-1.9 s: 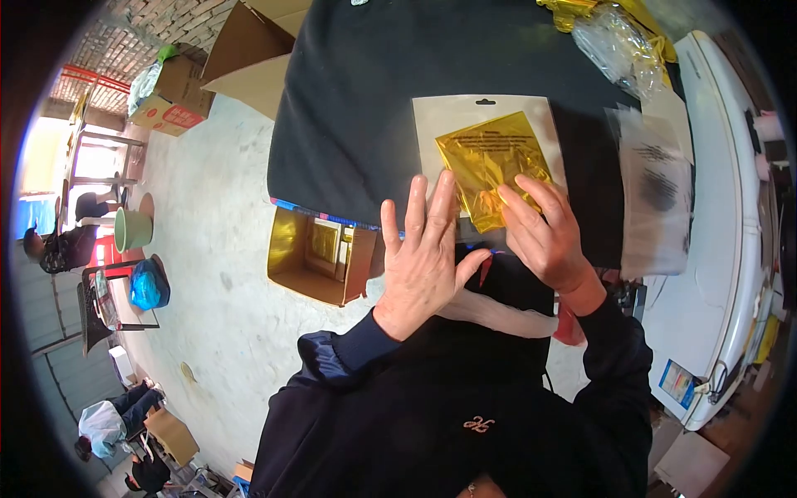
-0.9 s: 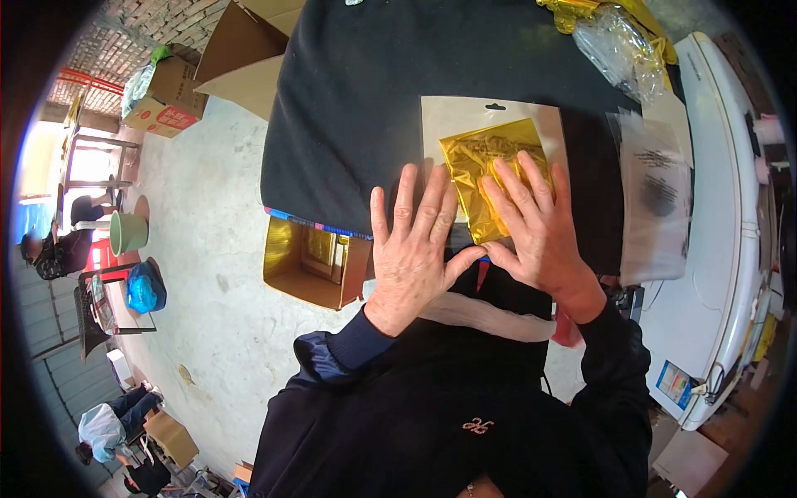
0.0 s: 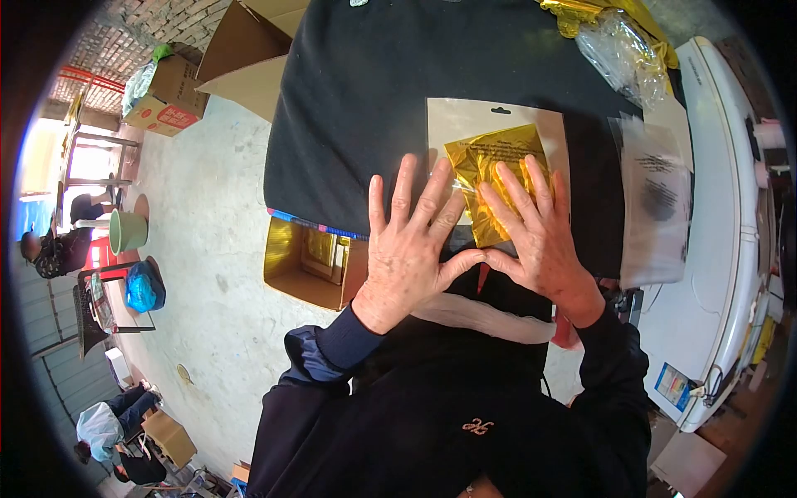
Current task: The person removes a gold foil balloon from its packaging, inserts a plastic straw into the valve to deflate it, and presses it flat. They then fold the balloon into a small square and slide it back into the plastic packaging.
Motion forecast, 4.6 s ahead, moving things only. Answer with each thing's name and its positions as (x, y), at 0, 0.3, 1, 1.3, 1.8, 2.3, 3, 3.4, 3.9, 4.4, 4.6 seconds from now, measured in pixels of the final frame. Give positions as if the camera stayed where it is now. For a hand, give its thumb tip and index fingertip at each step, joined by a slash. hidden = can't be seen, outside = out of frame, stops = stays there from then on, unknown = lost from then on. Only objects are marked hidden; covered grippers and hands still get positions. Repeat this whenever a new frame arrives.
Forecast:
right hand: (479, 255)/(484, 187) (477, 256)/(479, 193) (477, 259)/(475, 195) (477, 260)/(474, 195) (480, 258)/(475, 195) (474, 260)/(475, 192) (471, 261)/(471, 198) (467, 261)/(465, 198) (452, 268)/(462, 198) (470, 284)/(481, 227) (482, 287)/(501, 240)

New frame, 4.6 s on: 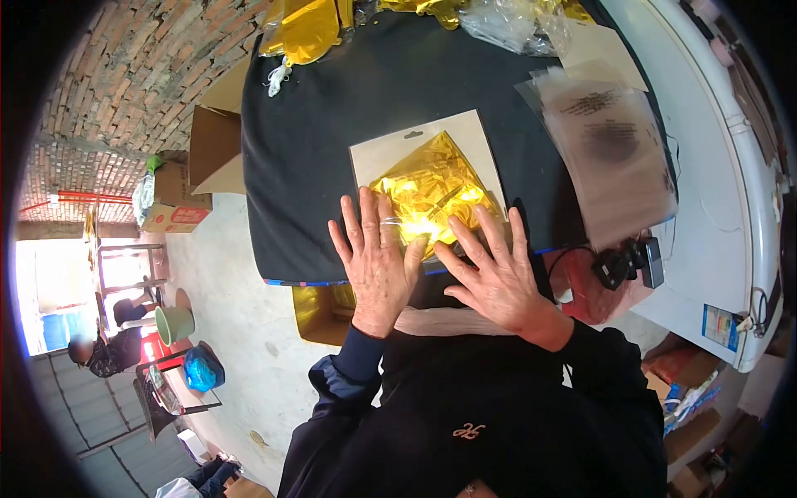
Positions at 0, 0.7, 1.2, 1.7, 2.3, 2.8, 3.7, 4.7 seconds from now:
left hand: (419, 232)/(382, 195) (415, 233)/(386, 199) (413, 235)/(387, 194) (414, 257)/(392, 216) (384, 181)/(378, 156) (384, 175)/(376, 159) (429, 214)/(429, 166) (440, 232)/(441, 176)
right hand: (449, 295)/(441, 249) (435, 256)/(422, 239) (424, 249)/(421, 237) (423, 251)/(414, 232) (429, 250)/(413, 232) (426, 252)/(414, 232) (423, 252)/(412, 237) (475, 258)/(491, 203)

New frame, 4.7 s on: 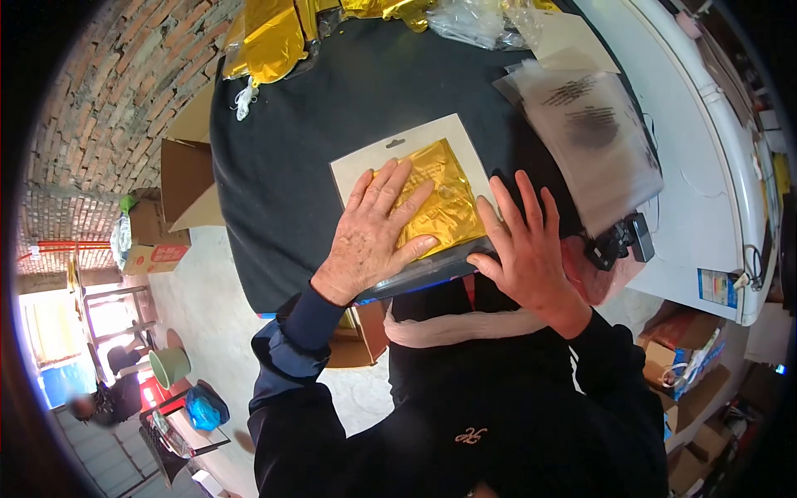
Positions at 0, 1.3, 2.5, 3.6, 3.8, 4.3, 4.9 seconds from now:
left hand: (436, 241)/(429, 183) (453, 217)/(438, 162) (459, 223)/(450, 175) (464, 234)/(454, 179) unknown
right hand: (473, 262)/(484, 204) (458, 263)/(476, 188) (483, 287)/(492, 226) (489, 275)/(482, 221) (487, 276)/(485, 216) (467, 275)/(480, 193) (464, 270)/(472, 198)

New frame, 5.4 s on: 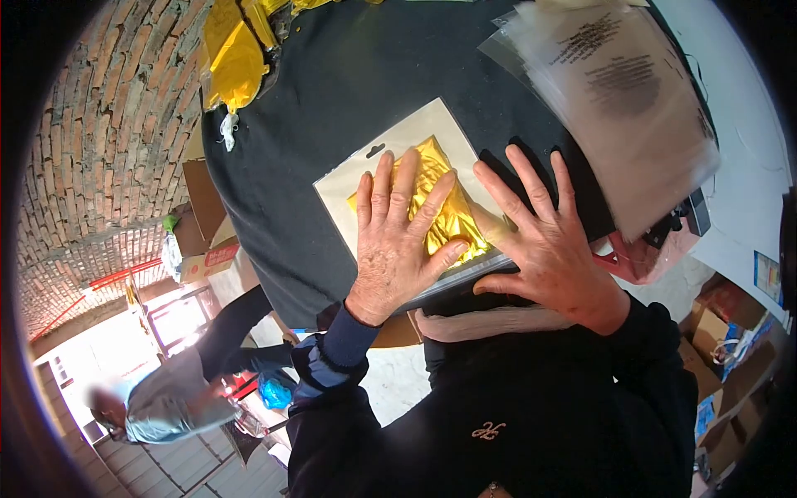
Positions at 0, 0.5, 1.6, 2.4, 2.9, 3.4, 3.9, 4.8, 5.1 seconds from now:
folded gold foil balloon: (418, 209) (416, 210) (414, 216) (416, 218) (415, 214) (409, 230) (408, 226) (398, 223) (400, 216)
clear plastic package with beige backing card: (415, 207) (415, 211) (412, 214) (416, 219) (414, 215) (410, 234) (409, 232) (403, 233) (402, 227)
left hand: (472, 247)/(450, 177) (470, 241)/(452, 177) (456, 229)/(452, 177) (457, 213)/(445, 156) (453, 210)/(444, 155) (378, 225)/(342, 177) (375, 290)/(364, 273) (386, 278)/(358, 255) (386, 274)/(367, 253)
right hand: (475, 285)/(474, 209) (494, 297)/(485, 229) (477, 277)/(469, 228) (472, 274)/(466, 226) (479, 281)/(465, 227) (483, 272)/(464, 227) (482, 269)/(462, 229) (466, 246)/(459, 224) (465, 244)/(455, 224)

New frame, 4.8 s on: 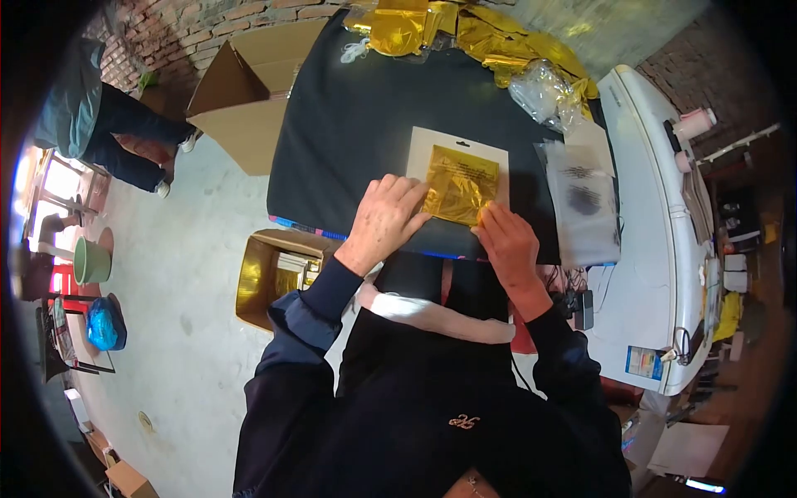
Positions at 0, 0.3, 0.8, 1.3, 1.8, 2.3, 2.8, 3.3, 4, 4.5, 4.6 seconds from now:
left hand: (426, 215)/(427, 185) (427, 212)/(428, 190) (458, 227)/(461, 189) (476, 221)/(489, 191) (469, 223)/(490, 194) (472, 220)/(488, 190) (470, 220)/(487, 191) (473, 216)/(486, 191) (474, 211)/(485, 196) (479, 219)/(487, 199) (478, 220)/(487, 200)
right hand: (475, 230)/(484, 212) (473, 230)/(484, 210) (477, 232)/(486, 210) (485, 225)/(488, 210) (489, 226)/(489, 210) (490, 226)/(491, 208) (479, 249)/(487, 227) (485, 251)/(497, 231) (483, 249)/(501, 215) (495, 244)/(499, 214) (495, 243)/(499, 213)

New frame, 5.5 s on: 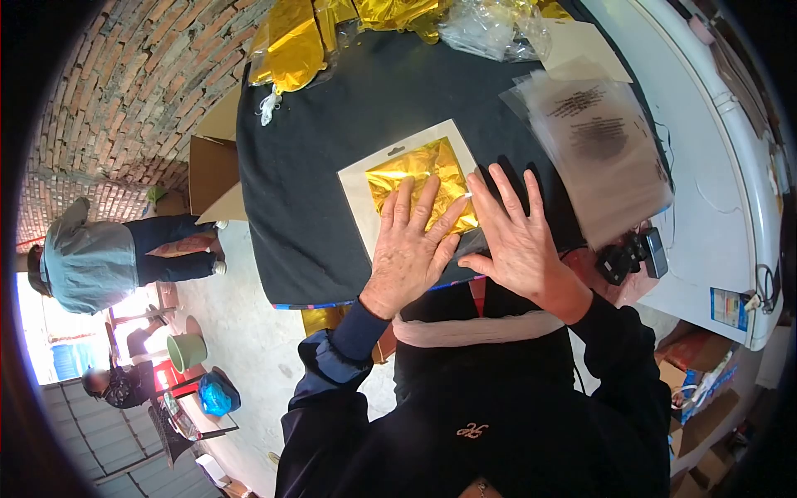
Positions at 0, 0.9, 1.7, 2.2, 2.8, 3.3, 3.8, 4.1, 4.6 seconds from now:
left hand: (459, 236)/(461, 200) (447, 234)/(444, 188) (440, 208)/(444, 185) (445, 205)/(446, 164) unknown
right hand: (460, 268)/(472, 191) (454, 254)/(467, 183) (455, 253)/(464, 188) (463, 253)/(463, 190) (449, 256)/(471, 180) (453, 252)/(461, 185) (460, 253)/(467, 194) (460, 261)/(472, 201) (461, 284)/(464, 215)

